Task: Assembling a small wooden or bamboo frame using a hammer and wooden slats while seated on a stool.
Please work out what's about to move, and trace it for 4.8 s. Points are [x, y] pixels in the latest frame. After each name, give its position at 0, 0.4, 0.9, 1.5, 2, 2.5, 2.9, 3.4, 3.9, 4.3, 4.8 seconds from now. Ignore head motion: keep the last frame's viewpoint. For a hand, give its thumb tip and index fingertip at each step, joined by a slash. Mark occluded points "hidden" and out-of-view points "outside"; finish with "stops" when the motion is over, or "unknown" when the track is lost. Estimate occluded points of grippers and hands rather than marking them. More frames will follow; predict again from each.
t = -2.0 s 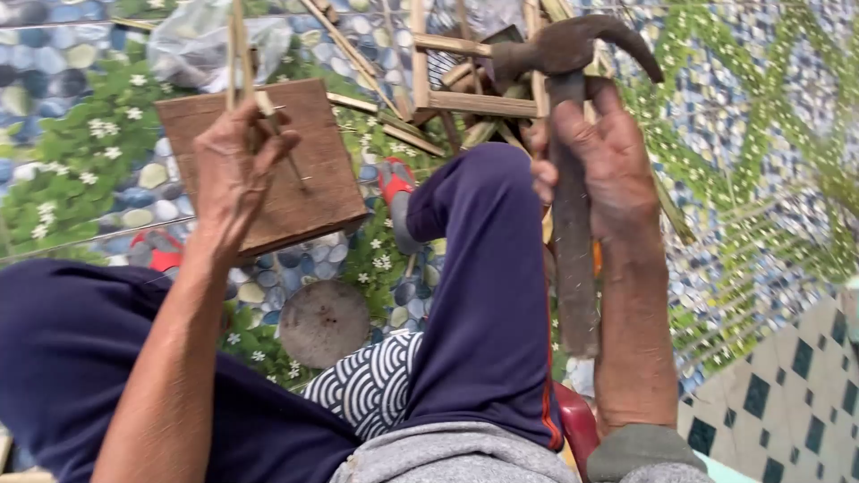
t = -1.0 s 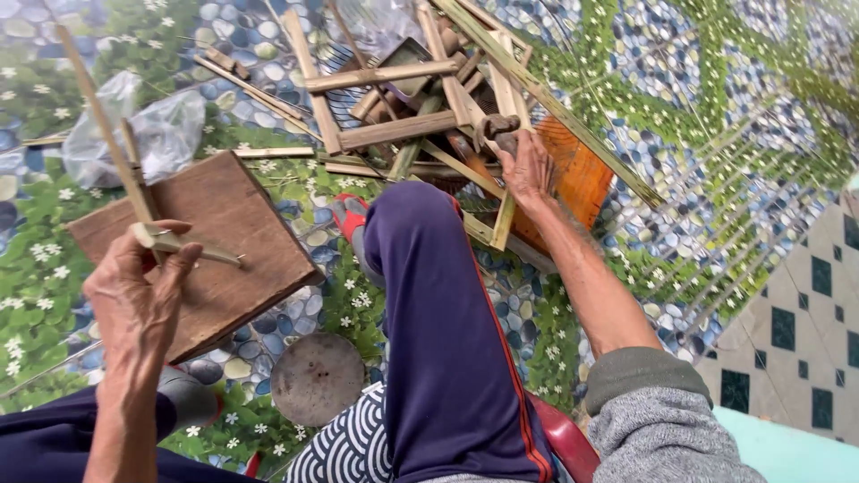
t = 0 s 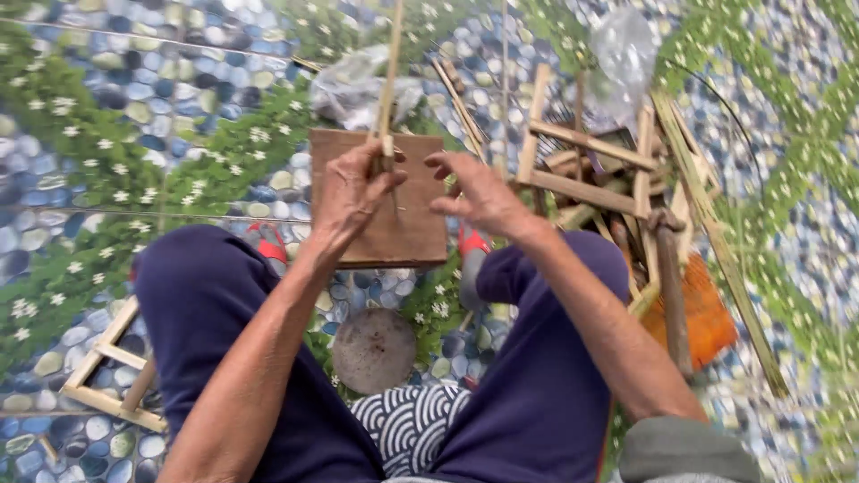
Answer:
partly assembled bamboo frame: [387, 101] [350, 100] [369, 107] [373, 116] [351, 132] [366, 137] [369, 138] [371, 135] [373, 120] [305, 147] [393, 132]
flat bamboo slat with nails at the ends: [391, 174] [388, 149] [434, 143] [423, 176] [444, 189] [452, 187] [453, 186] [456, 184] [460, 182] [458, 162] [489, 116]
left hand: [405, 177]/[398, 162] [376, 165]/[385, 146] [379, 179]/[397, 135] [370, 201]/[374, 146] [367, 191]/[344, 121] [373, 192]/[353, 115] [376, 194]/[365, 124] [336, 156]/[376, 122] [357, 137]/[379, 130] [370, 149]/[365, 144] [382, 116]/[371, 116]
right hand: [428, 204]/[428, 155] [400, 178]/[406, 174] [413, 148]/[440, 167] [422, 178]/[411, 171] [437, 190]/[432, 183] [440, 189]/[436, 174] [441, 189]/[437, 169] [441, 186]/[438, 171] [445, 186]/[441, 169] [455, 168]/[451, 154] [490, 112]/[475, 109]

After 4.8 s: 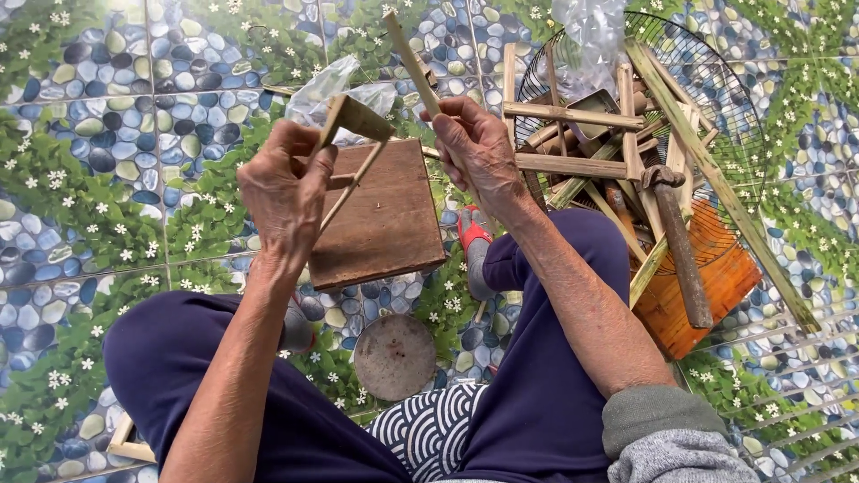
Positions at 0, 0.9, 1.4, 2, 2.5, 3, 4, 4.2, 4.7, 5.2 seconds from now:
partly assembled bamboo frame: [346, 154] [352, 206] [355, 199] [357, 186] [371, 187] [381, 182] stops
flat bamboo slat with nails at the ends: [440, 118] [379, 183] [339, 184] [264, 194] [274, 196] stops
left hand: [331, 141]/[320, 143] [313, 132]/[334, 142] [311, 137]/[319, 151] [256, 144]/[260, 153] [284, 160]/[293, 155] [279, 158]/[286, 153] [292, 162]/[296, 174] stops
right hand: [438, 115]/[426, 113] [360, 163]/[360, 167] [341, 173]/[341, 147] [383, 187]/[351, 156] [393, 190]/[357, 164] [389, 179]/[364, 149] [405, 180]/[368, 152] stops

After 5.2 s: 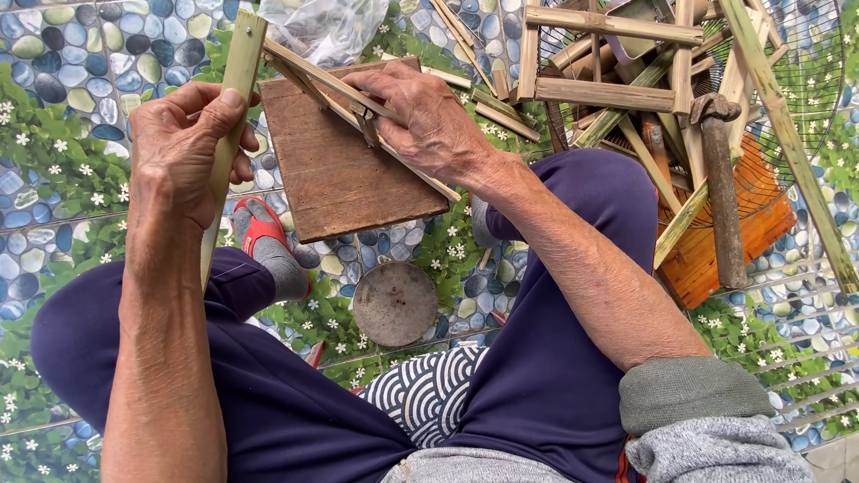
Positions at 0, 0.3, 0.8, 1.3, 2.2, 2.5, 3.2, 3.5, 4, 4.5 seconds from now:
flat bamboo slat with nails at the ends: [224, 148] [226, 148] [226, 147] [226, 149] [230, 127] [233, 154] [231, 139] [225, 136] [222, 133] [222, 128]
left hand: [239, 94]/[252, 105] [242, 95]/[253, 107] [243, 94]/[255, 106] [241, 94]/[254, 108] [239, 91]/[230, 61] [246, 98]/[232, 39] [250, 92]/[243, 33] [251, 90]/[250, 32] stops
right hand: [399, 119]/[342, 81] [398, 123]/[339, 82] [396, 125]/[338, 81] [392, 124]/[336, 81] [388, 112]/[348, 74] [378, 121]/[343, 75] [381, 113]/[350, 75] [382, 110]/[351, 75] [379, 104]/[348, 74] [381, 102]/[348, 71]

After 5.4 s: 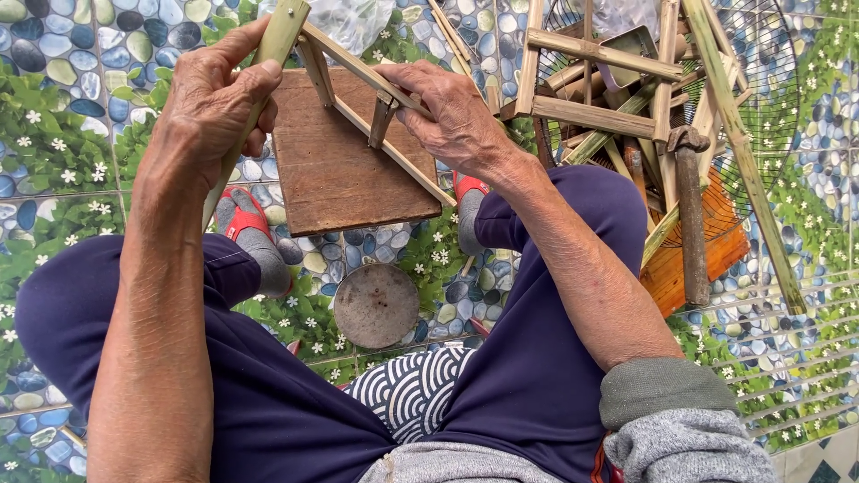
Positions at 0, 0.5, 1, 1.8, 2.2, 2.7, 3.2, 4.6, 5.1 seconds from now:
claw hammer: [691, 211] [691, 211] [691, 211] [683, 204] [704, 201] [744, 96] [363, 59] [337, 36] [332, 28]
partly assembled bamboo frame: [381, 118] [384, 115] [389, 117] [389, 115] [385, 116] [377, 114] [365, 119] stops
left hand: [272, 72]/[282, 16] [271, 79]/[284, 22] [278, 78]/[290, 24] [277, 80]/[285, 28] [273, 75]/[271, 27] [270, 71]/[261, 20] [260, 70]/[280, 23] [266, 62]/[280, 72] [269, 62]/[287, 82]
right hand: [400, 105]/[374, 69] [398, 106]/[374, 73] [409, 105]/[380, 90] [670, 195]/[697, 182] [690, 189]/[703, 200] [676, 111]/[669, 78] [380, 92]/[389, 53] [356, 58]/[366, 26] [354, 51]/[367, 9]

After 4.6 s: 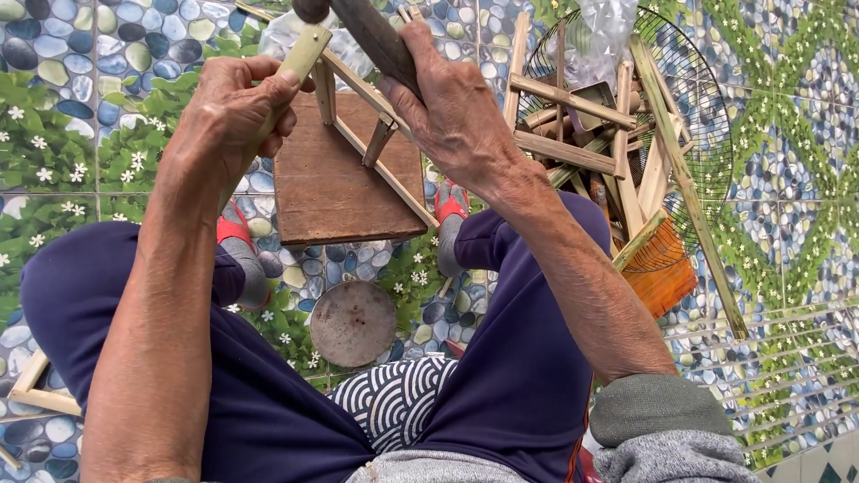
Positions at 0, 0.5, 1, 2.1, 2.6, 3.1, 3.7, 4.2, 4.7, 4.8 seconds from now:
claw hammer: [389, 56] [382, 51] [399, 51] [416, 63] [449, 78] [444, 96] stops
partly assembled bamboo frame: [378, 140] [376, 139] [378, 139] [378, 137] [389, 130] [384, 126] [391, 122] stops
flat bamboo slat with nails at the ends: [266, 114] [268, 113] [268, 114] [265, 119] [269, 118] [269, 118] [265, 88] [272, 80] [229, 77] [228, 77]
left hand: [297, 77]/[306, 88] [300, 78]/[313, 96] [302, 76]/[312, 98] [297, 78]/[308, 100] [303, 76]/[310, 99] [308, 72]/[310, 94] [300, 63]/[301, 59] [300, 86]/[290, 27] [282, 61]/[287, 31] [283, 55]/[288, 28]
right hand: [383, 80]/[393, 55] [379, 75]/[394, 42] [380, 70]/[393, 5] [385, 71]/[408, 21] [395, 130]/[436, 86] [378, 154]/[422, 104] [405, 145]/[416, 102] [411, 142]/[423, 102] [406, 142]/[423, 103] [402, 139]/[423, 105]

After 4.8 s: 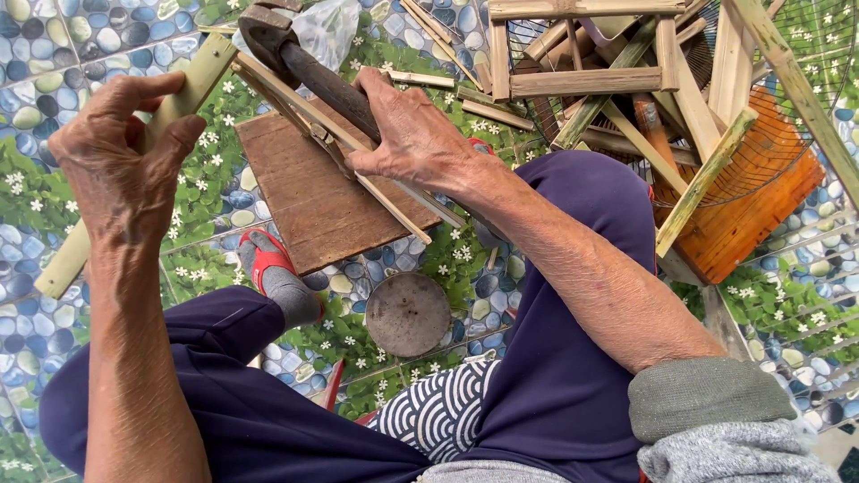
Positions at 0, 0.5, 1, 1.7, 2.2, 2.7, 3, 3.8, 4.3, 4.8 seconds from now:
claw hammer: [352, 107] [359, 110] [358, 108] [350, 110] [345, 116] [328, 157] [341, 138] [329, 120] [371, 128] [348, 208]
partly assembled bamboo frame: [333, 142] [346, 146] [344, 145] [337, 144] [329, 145] [291, 178] [292, 195] [316, 190] [331, 177] [331, 177]
flat bamboo slat with nails at the ends: [137, 164] [138, 164] [139, 167] [146, 102] [195, 159] [227, 208] [196, 204] [217, 187] [283, 204] [286, 210]
left hand: [188, 112]/[174, 82] [201, 103]/[179, 74] [200, 107]/[183, 79] [174, 98]/[139, 62] [193, 89]/[187, 75] [176, 153]/[187, 146] [160, 180]/[169, 184] [196, 162]/[191, 149] [293, 198]/[277, 182] [292, 197]/[270, 188]
right hand: [347, 157]/[359, 108] [320, 141]/[355, 100] [325, 155]/[344, 86] [327, 151]/[344, 96] [323, 161]/[340, 109] [270, 190]/[313, 152] [294, 146]/[309, 117] [295, 124]/[312, 116] [338, 131]/[350, 131] [332, 222]/[326, 179]

